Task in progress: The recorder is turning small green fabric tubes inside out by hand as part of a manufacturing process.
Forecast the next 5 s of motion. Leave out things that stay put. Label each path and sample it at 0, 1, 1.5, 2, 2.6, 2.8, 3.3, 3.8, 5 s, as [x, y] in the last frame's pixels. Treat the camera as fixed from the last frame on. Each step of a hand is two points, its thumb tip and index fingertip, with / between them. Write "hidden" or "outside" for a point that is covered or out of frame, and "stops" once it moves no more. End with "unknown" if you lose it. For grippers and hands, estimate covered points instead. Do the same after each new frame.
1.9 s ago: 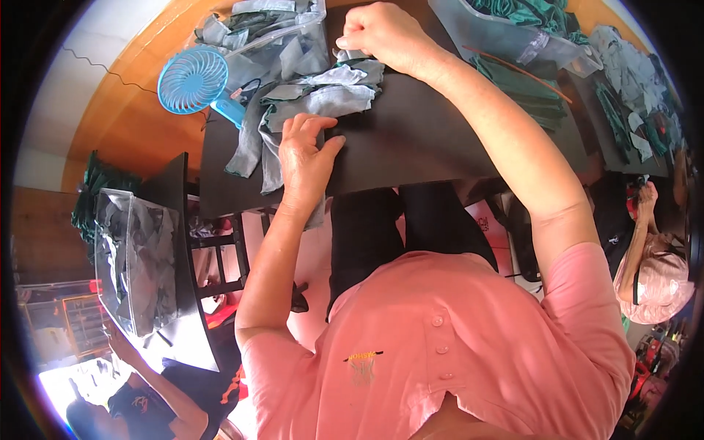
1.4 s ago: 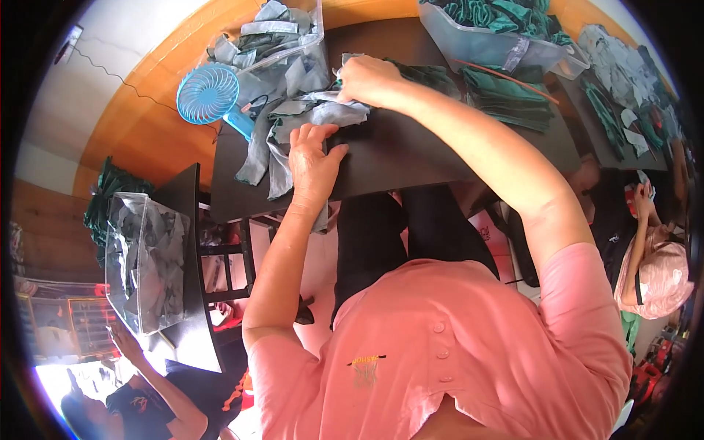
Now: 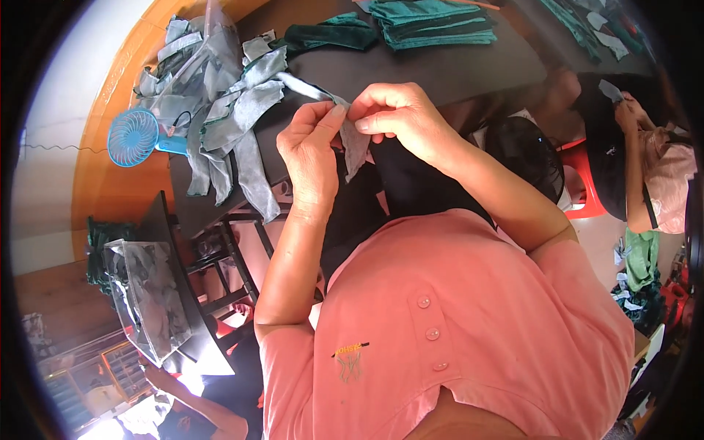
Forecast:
green fabric tube with grey reverse side: [342, 109] [341, 147] [357, 152] [367, 153] [376, 149] [389, 146] [399, 162] [403, 157] [389, 164]
left hand: [337, 108]/[339, 111] [336, 163]/[332, 161] [342, 161]/[347, 158] [360, 166]/[354, 160] [368, 159]/[372, 145] [371, 155]/[382, 148] [400, 169]/[407, 150] [397, 161]/[399, 148] [390, 172]/[400, 156]
right hand: [360, 123]/[358, 119] [356, 151]/[352, 155] [379, 148]/[374, 156] [383, 157]/[378, 165] [389, 160]/[387, 166] [398, 163]/[399, 171] [413, 169]/[413, 173] [419, 152]/[418, 145] [400, 167]/[412, 165]

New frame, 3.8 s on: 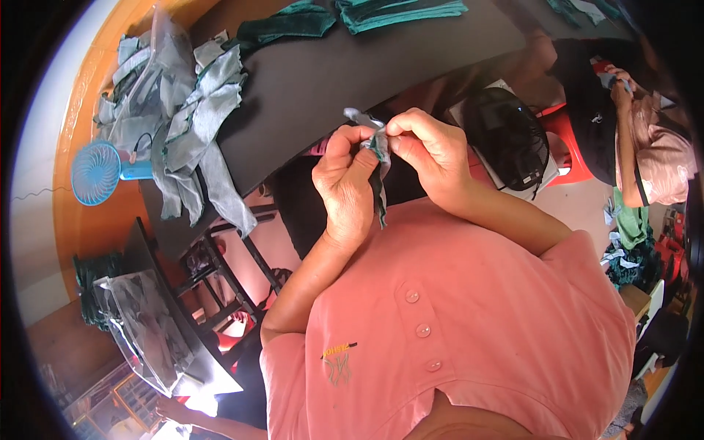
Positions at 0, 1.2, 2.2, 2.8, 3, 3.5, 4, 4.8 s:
green fabric tube with grey reverse side: [378, 148] [365, 158] [378, 165] [376, 167] [382, 174] [392, 178] [373, 165] [402, 171]
left hand: [372, 152]/[373, 139] [366, 165]/[375, 147] [371, 167]/[375, 156] [371, 169]/[378, 155] [367, 168]/[380, 159] [394, 175]/[393, 165] [368, 167]/[373, 153] [402, 174]/[408, 177]
right hand: [396, 141]/[394, 133] [376, 159]/[389, 157] [396, 151]/[398, 143] [394, 159]/[400, 153] [398, 172]/[408, 168] [407, 163]/[403, 158] [384, 194]/[391, 163] [395, 147]/[390, 159]

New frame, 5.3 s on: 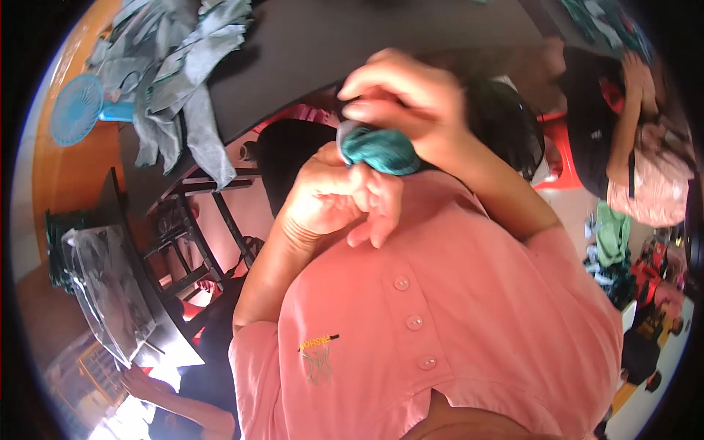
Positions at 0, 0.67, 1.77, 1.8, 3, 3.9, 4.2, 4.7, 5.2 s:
green fabric tube with grey reverse side: [375, 148] [339, 122] [369, 147] [369, 148] [428, 94] [395, 64] [381, 43] [369, 66] [369, 84]
left hand: [363, 150]/[384, 198] [311, 131]/[349, 199] [392, 178]/[392, 198] [399, 194]/[389, 202] [428, 105]/[422, 104] [390, 77]/[386, 71] [369, 63]/[374, 39] [346, 78]/[358, 54] [356, 102]/[362, 86]
right hand: [356, 107]/[356, 95] [387, 127]/[382, 111] [431, 126]/[444, 113] [440, 129]/[454, 116] [438, 99]/[448, 95] [426, 107]/[429, 104] [388, 107]/[396, 104] [387, 102]/[388, 93] [388, 90]/[396, 88]

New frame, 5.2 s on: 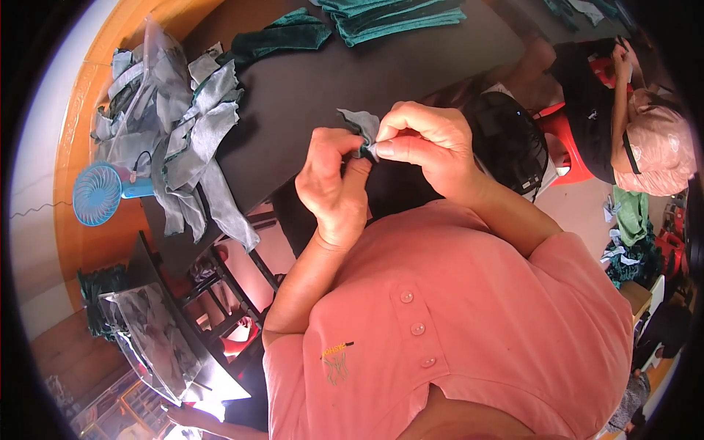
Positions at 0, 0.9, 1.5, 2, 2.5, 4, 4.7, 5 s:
green fabric tube with grey reverse side: [365, 141] [381, 165] [385, 170] [388, 173] [372, 162] [415, 230] [339, 188] [358, 182]
left hand: [357, 157]/[359, 143] [374, 164]/[374, 150] [376, 178]/[398, 158] [378, 177]/[381, 161] [368, 163]/[372, 151] [416, 237]/[437, 270] [309, 183]/[359, 244] [319, 172]/[367, 235]
right hand: [382, 147]/[389, 143] [400, 161]/[399, 155] [402, 174]/[406, 167] [401, 152]/[402, 151] [396, 174]/[388, 163] [320, 189]/[319, 179] [383, 179]/[372, 176] [399, 169]/[405, 168]

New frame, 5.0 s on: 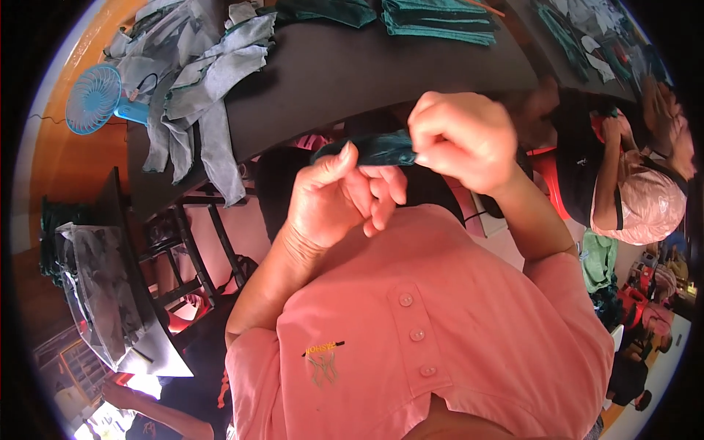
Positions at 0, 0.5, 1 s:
green fabric tube with grey reverse side: [376, 150] [367, 160] [382, 139]
left hand: [336, 133]/[370, 207] [352, 141]/[373, 172] [415, 203]/[402, 197]
right hand: [420, 147]/[429, 145] [403, 188]/[406, 184] [372, 142]/[366, 131]

